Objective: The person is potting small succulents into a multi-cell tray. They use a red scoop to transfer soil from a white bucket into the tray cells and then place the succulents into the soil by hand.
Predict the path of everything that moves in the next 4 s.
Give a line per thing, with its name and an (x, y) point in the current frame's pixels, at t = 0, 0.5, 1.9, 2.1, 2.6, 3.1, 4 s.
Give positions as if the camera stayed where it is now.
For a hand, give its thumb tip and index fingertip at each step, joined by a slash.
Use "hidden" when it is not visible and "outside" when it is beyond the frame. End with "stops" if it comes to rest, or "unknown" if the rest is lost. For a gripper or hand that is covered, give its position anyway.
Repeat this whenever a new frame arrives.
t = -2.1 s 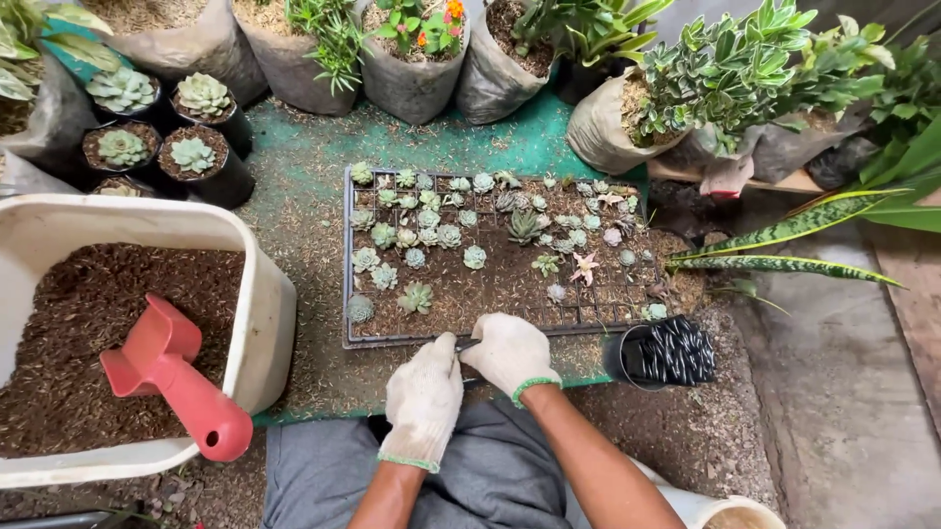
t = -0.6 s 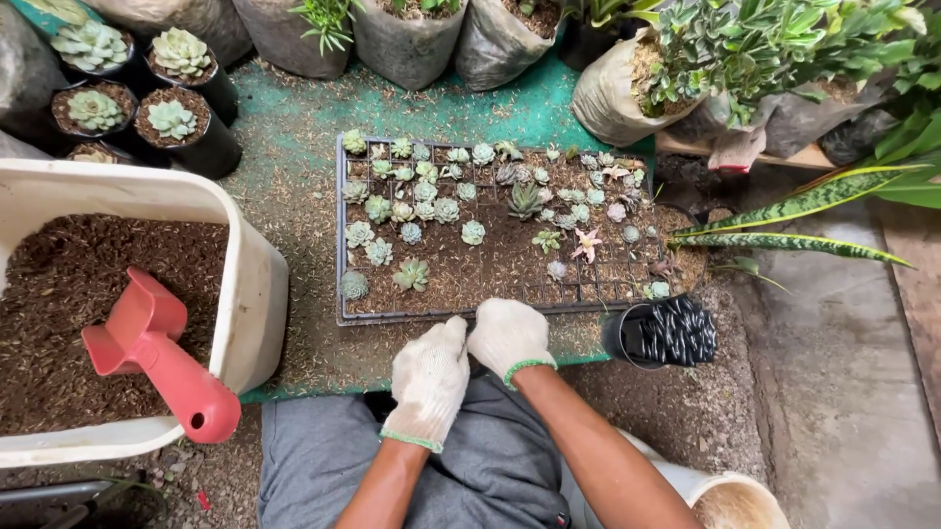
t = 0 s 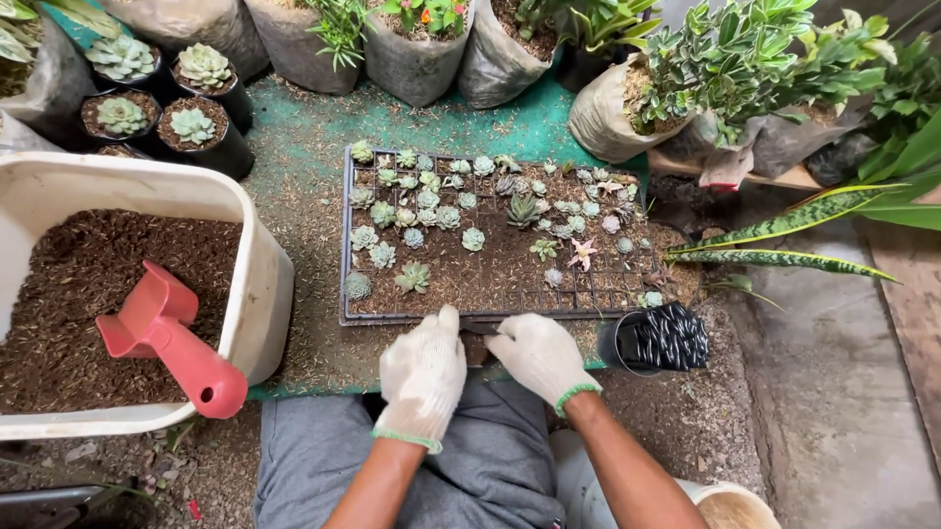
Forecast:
small black plastic grow bag: (475, 350) (470, 350) hidden hidden (467, 350) (460, 334) hidden
left hand: (455, 341)/(448, 330) (453, 344)/(454, 335) (460, 347)/(455, 349) (465, 346)/(456, 349) (448, 341)/(440, 346) (464, 336)/(440, 325) (462, 340)/(454, 344)
right hand: (495, 340)/(496, 343) (466, 336)/(477, 329) (484, 336)/(489, 337) (491, 340)/(491, 341) (462, 333)/(495, 338) (462, 332)/(485, 341) (470, 332)/(488, 342)

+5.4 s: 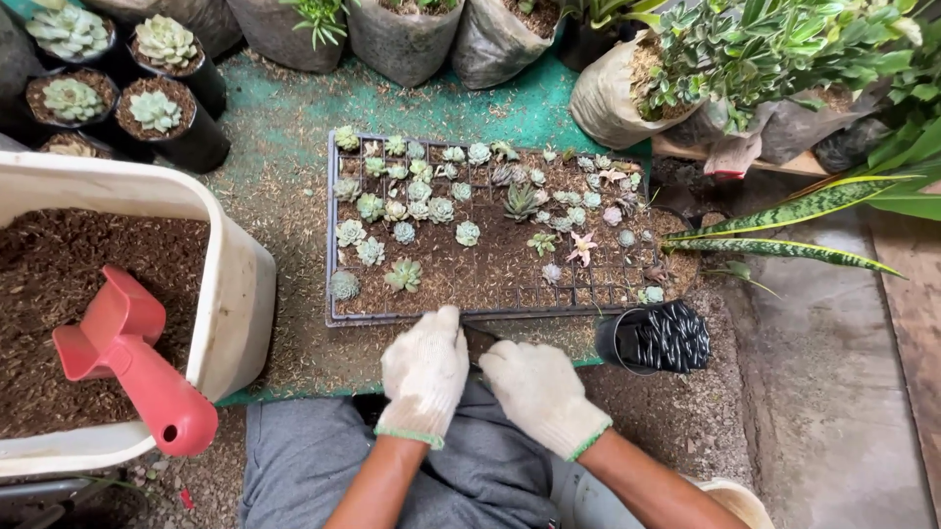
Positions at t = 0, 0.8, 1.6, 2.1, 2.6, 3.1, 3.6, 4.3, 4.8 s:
red plastic scoop: (126, 351) (126, 351) (126, 351) (126, 351) (126, 351) (125, 337) (145, 270) (162, 333) (190, 304)
small black plastic grow bag: (476, 345) (477, 347) (465, 348) (465, 362) (474, 342) (435, 368) (371, 411) (371, 411) hidden
left hand: (457, 330)/(449, 334) (462, 337)/(449, 342) (460, 343)/(432, 331) (453, 340)/(443, 334) (450, 326)/(450, 335) outside outside/(0, 339) (53, 359)/(73, 364) outside
right hand: (489, 370)/(498, 380) (496, 363)/(492, 356) (471, 385)/(456, 347) (481, 390)/(473, 360) (489, 368)/(478, 353) (111, 422)/(164, 361) (131, 256)/(132, 233) (166, 328)/(176, 323) (215, 344)/(232, 335)

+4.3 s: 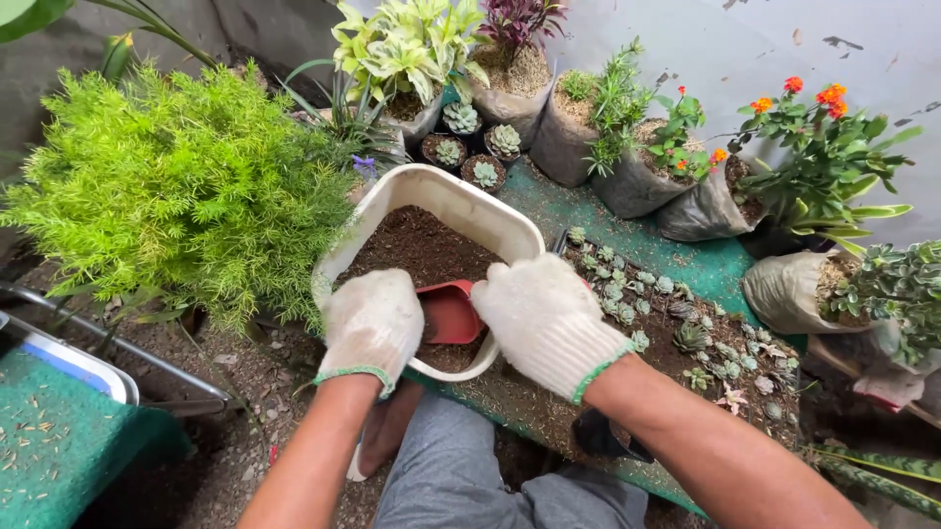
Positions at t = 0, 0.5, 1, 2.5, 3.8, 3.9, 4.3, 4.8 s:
red plastic scoop: (470, 310) (503, 300) (521, 301) (694, 480) (652, 318) (577, 274) (455, 254) (485, 322)
left hand: (402, 295)/(395, 304) (429, 243)/(416, 208) (468, 237)/(453, 214) (596, 441)/(601, 438) (472, 293)/(471, 256) (414, 267)/(408, 234) (409, 264)/(405, 243) (420, 280)/(415, 296)
right hand: (512, 308)/(510, 307) (539, 331)/(542, 331) (555, 346)/(545, 313) (740, 528)/(719, 490) (697, 360)/(698, 320) (629, 309)/(633, 280) (465, 266)/(486, 267) (535, 317)/(528, 324)

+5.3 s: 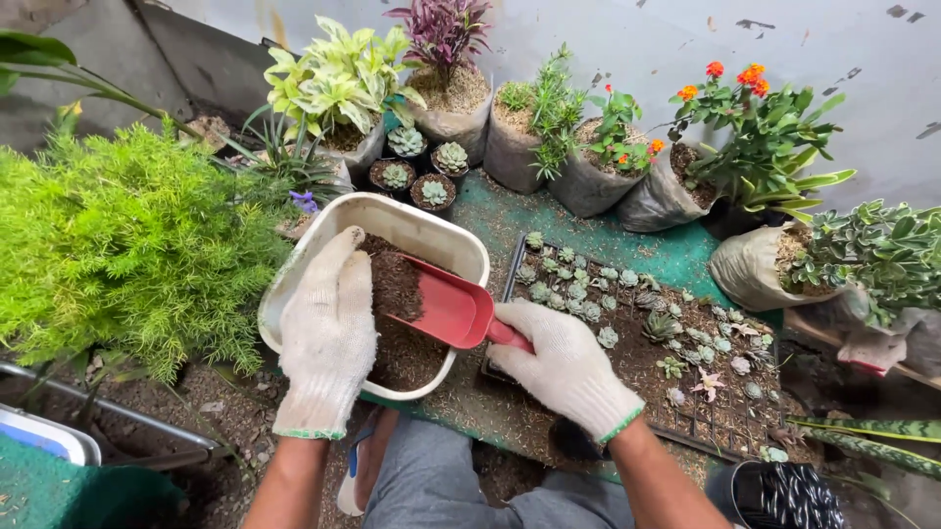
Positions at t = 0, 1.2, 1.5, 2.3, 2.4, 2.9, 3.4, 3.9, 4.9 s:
red plastic scoop: (463, 314) (680, 457) (678, 500) (666, 471) (666, 468) (671, 456) (441, 310) (419, 300) (419, 300)
small black plastic grow bag: (575, 439) (575, 439) (575, 439) (589, 434) (590, 433) (597, 440) (586, 485) (605, 440) (585, 446)
left hand: (353, 251)/(348, 231) (586, 402)/(581, 368) (590, 420)/(578, 384) (587, 436)/(587, 398) (588, 436)/(587, 398) (583, 432)/(585, 395) (565, 432)/(562, 432) (594, 421)/(592, 398) (594, 413)/(584, 400)
right hand: (497, 350)/(490, 315) (731, 501)/(716, 483) outside/(704, 518) (719, 506)/(732, 505) (720, 503)/(732, 494) (758, 518)/(733, 487) (504, 346)/(510, 332) (616, 428)/(620, 407) (587, 416)/(592, 412)

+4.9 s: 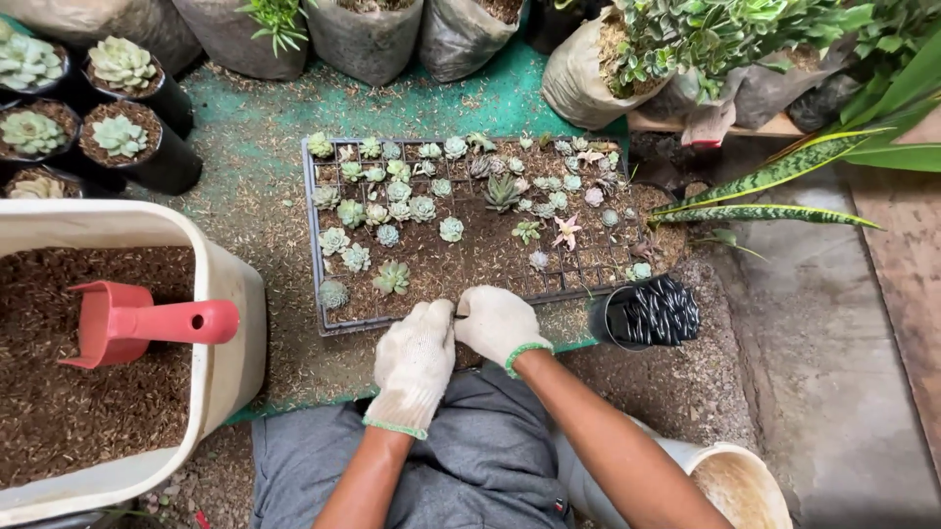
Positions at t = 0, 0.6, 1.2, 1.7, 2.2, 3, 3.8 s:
left hand: (448, 327)/(438, 314) (446, 340)/(444, 335) (449, 339)/(452, 330) (455, 353)/(439, 337) (446, 330)/(451, 319) (452, 354)/(427, 330) (452, 343)/(447, 338)
right hand: (450, 325)/(458, 313) (475, 341)/(488, 332) (464, 332)/(472, 321) (475, 320)/(493, 332) (457, 332)/(478, 323) (472, 324)/(490, 329) (476, 336)/(481, 338)

